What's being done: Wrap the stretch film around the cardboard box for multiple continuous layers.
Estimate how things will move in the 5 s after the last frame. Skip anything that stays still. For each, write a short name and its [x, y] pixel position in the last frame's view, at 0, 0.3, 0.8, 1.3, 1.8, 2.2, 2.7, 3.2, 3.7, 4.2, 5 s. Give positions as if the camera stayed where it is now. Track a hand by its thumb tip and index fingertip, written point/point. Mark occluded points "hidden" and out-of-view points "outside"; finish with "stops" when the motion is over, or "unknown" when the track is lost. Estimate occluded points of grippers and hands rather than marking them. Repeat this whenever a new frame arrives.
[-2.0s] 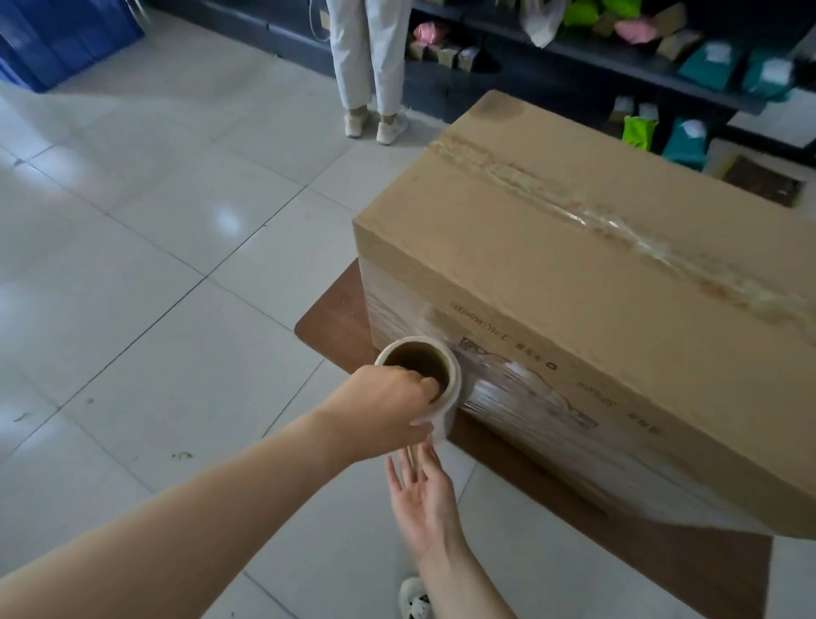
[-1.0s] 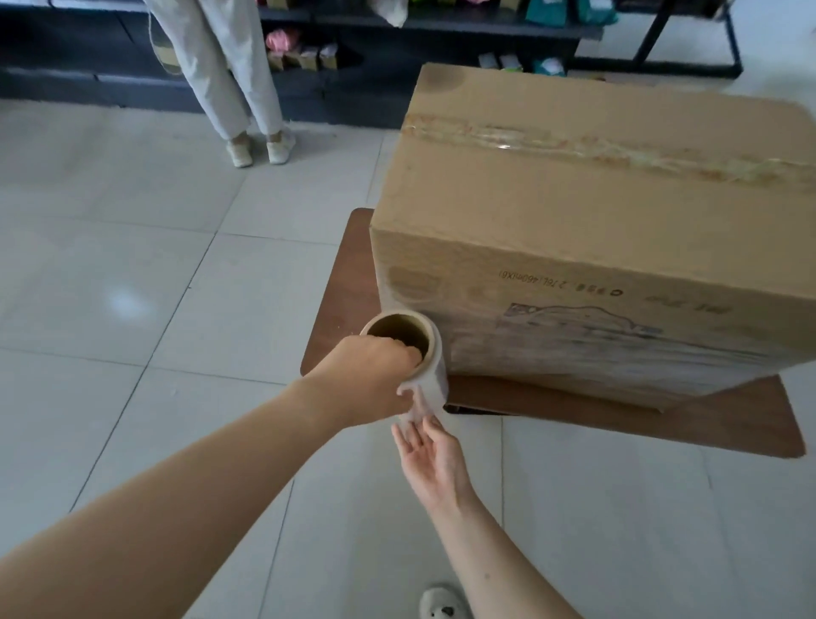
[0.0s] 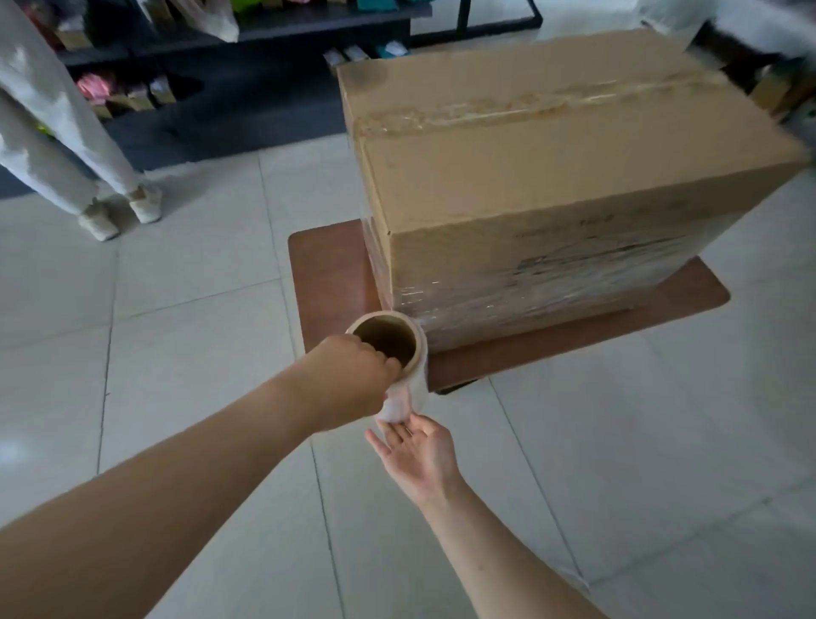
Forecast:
roll of clear stretch film: [394, 364] [371, 356] [359, 347] [348, 320] [341, 301] [344, 282] [325, 255] [330, 233] [323, 216] [328, 206] [332, 179]
left hand: [388, 379]/[395, 362] [348, 373]/[360, 359] [326, 346]/[333, 342] [345, 327]/[344, 299] [318, 295]/[321, 279] [316, 276]/[318, 260] [294, 228]/[304, 223] [296, 216]/[308, 210] [294, 185]/[306, 184] [301, 183]/[316, 184] [312, 145]/[311, 138]
right hand: [406, 418]/[386, 407] [366, 421]/[361, 406] [376, 390]/[367, 383] [331, 367]/[333, 354] [357, 345]/[346, 338] [331, 326]/[330, 317] [303, 295]/[321, 292] [308, 266]/[321, 270] [302, 253]/[322, 259] [309, 234]/[323, 240] [330, 220]/[329, 221]

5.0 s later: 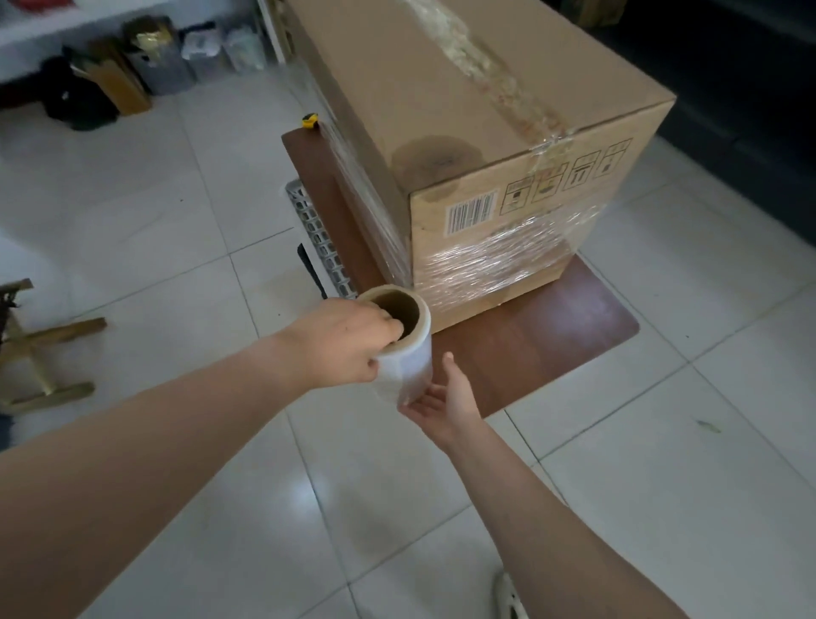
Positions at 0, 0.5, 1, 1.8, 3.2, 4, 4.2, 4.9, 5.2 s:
roll of clear stretch film: [400, 342] [373, 309] [360, 288] [342, 266] [323, 213] [326, 199] [320, 188] [303, 163] [300, 159]
left hand: [378, 352]/[380, 344] [377, 311]/[359, 301] [340, 291]/[333, 277] [335, 260]/[330, 241] [299, 203]/[313, 197] [300, 189]/[318, 183] [288, 175]/[305, 170] [254, 143]/[277, 144] [268, 144]/[279, 140]
right hand: [437, 356]/[415, 377] [375, 352]/[359, 370] [368, 329]/[351, 333] [325, 303]/[327, 302] [294, 233]/[311, 230] [315, 241]/[320, 239] [304, 229]/[310, 219] [304, 208]/[309, 198] [295, 202]/[297, 195]

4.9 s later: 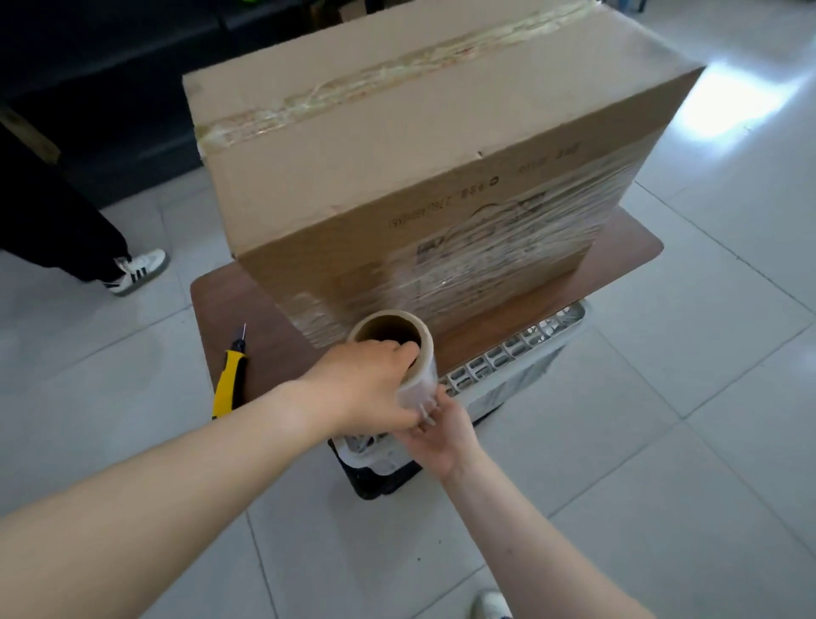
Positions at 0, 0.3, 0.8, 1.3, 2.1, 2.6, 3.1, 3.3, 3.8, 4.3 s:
roll of clear stretch film: [400, 364] [387, 372] [339, 401] [325, 409] [269, 368] [265, 348] [244, 314] [242, 306] [242, 290] [232, 267]
left hand: [422, 396]/[412, 368] [414, 381]/[398, 372] [310, 420]/[313, 412] [358, 395]/[305, 390] [239, 375]/[227, 360] [229, 364]/[230, 343] [208, 294]/[219, 287] [204, 277]/[219, 276] [203, 294]/[219, 276] [199, 260]/[220, 251]
right hand: [434, 387]/[410, 389] [418, 407]/[399, 411] [344, 449]/[351, 428] [359, 425]/[349, 420] [269, 413]/[280, 409] [282, 393]/[286, 395] [255, 362]/[263, 356] [274, 328]/[280, 339] [261, 319]/[271, 326] [230, 296]/[246, 309]

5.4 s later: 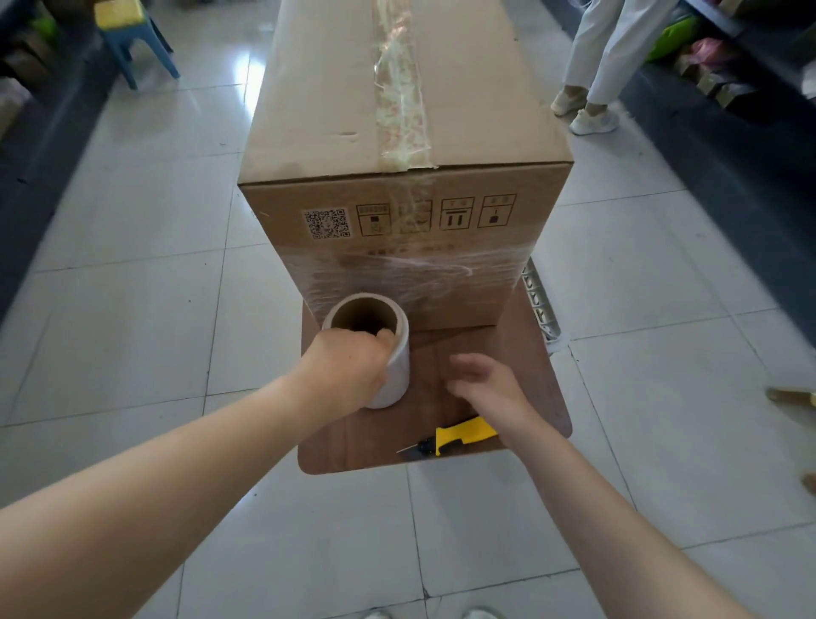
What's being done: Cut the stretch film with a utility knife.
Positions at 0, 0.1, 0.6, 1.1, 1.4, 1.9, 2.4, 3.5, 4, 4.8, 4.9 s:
yellow and black utility knife: [464, 434] [464, 434] [474, 429] [493, 355] [449, 332] [454, 339] [450, 347] [437, 354] [432, 363] [460, 392] [442, 377]
left hand: [381, 355]/[381, 323] [362, 380]/[361, 345] [389, 348]/[380, 327] [369, 378]/[369, 344] [367, 384]/[366, 355] [387, 366]/[384, 336] [369, 391]/[365, 362] [371, 386]/[364, 364] [373, 384]/[367, 365] [371, 377]/[360, 359] [370, 382]/[359, 364]
right hand: [448, 386]/[449, 361] [459, 406]/[452, 381] [492, 442]/[493, 422] [486, 383]/[503, 368] [458, 345]/[454, 356] [443, 356]/[464, 343] [445, 360]/[456, 346] [433, 369]/[446, 354] [429, 383]/[442, 368] [453, 403]/[463, 400] [436, 388]/[448, 380]

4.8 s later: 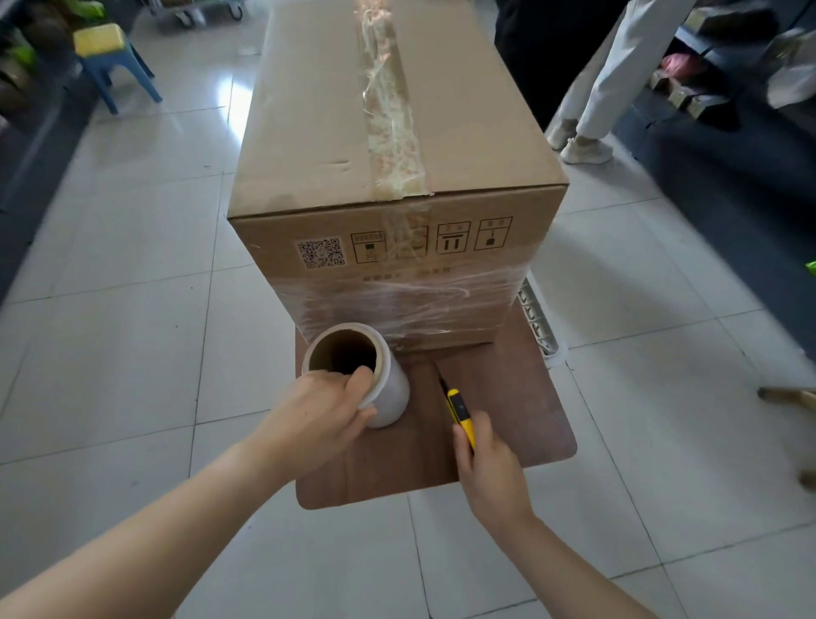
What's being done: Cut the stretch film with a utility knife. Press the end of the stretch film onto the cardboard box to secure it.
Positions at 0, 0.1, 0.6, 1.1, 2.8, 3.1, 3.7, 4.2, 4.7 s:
roll of clear stretch film: [358, 374] [357, 376] [356, 381] [356, 382] [351, 381] [355, 381] [348, 383] [336, 387] [320, 393]
yellow and black utility knife: [460, 413] [442, 399] [425, 393] [427, 397] [420, 392] [425, 401] [451, 396] [444, 420] [450, 394]
left hand: [370, 405]/[358, 387] [369, 410]/[357, 393] [361, 425]/[350, 408] [360, 423]/[351, 399] [348, 429]/[346, 420] [358, 415]/[353, 400] [344, 421]/[340, 402] [342, 426]/[336, 397] [309, 423]/[296, 413]
right hand: [455, 426]/[465, 422] [437, 412]/[448, 402] [423, 405]/[433, 403] [432, 409]/[440, 402] [430, 411]/[450, 404] [422, 411]/[437, 384] [444, 417]/[455, 397] [439, 415]/[451, 390] [451, 411]/[470, 407]

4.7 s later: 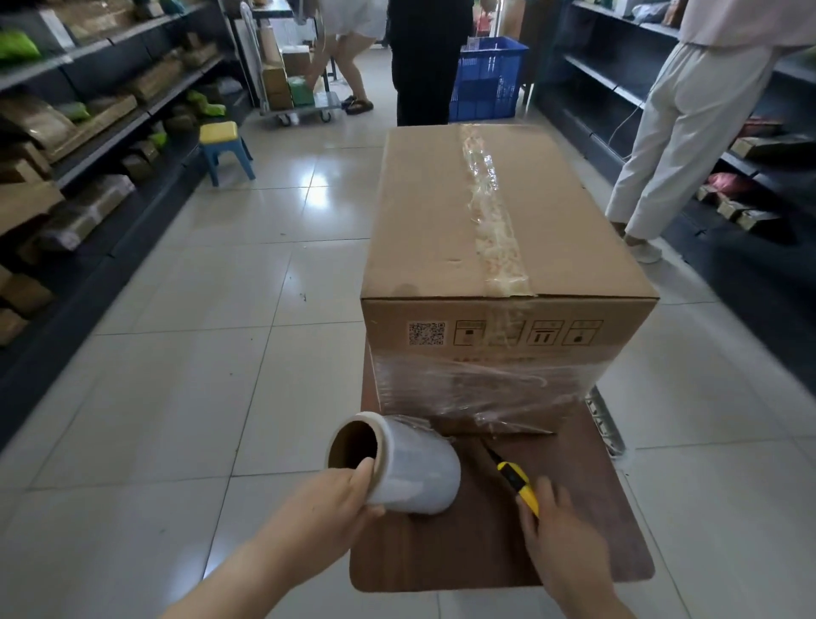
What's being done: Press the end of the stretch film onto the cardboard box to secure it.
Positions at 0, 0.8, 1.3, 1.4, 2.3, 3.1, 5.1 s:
roll of clear stretch film: [395, 465] [428, 452] [406, 451] [414, 451] [431, 443] stops
yellow and black utility knife: [518, 485] [534, 494] [537, 496] [537, 496] [560, 520] stops
left hand: [388, 495]/[376, 482] [411, 468]/[437, 436] [383, 490]/[396, 463] [406, 501]/[406, 461] [489, 446]/[486, 430] [507, 410]/[506, 408] [485, 377]/[472, 387]
right hand: [518, 504]/[536, 503] [538, 541]/[558, 515] [538, 538]/[561, 516] [537, 536]/[562, 515] [499, 435]/[489, 423] [480, 468]/[477, 461] [457, 420]/[470, 421]

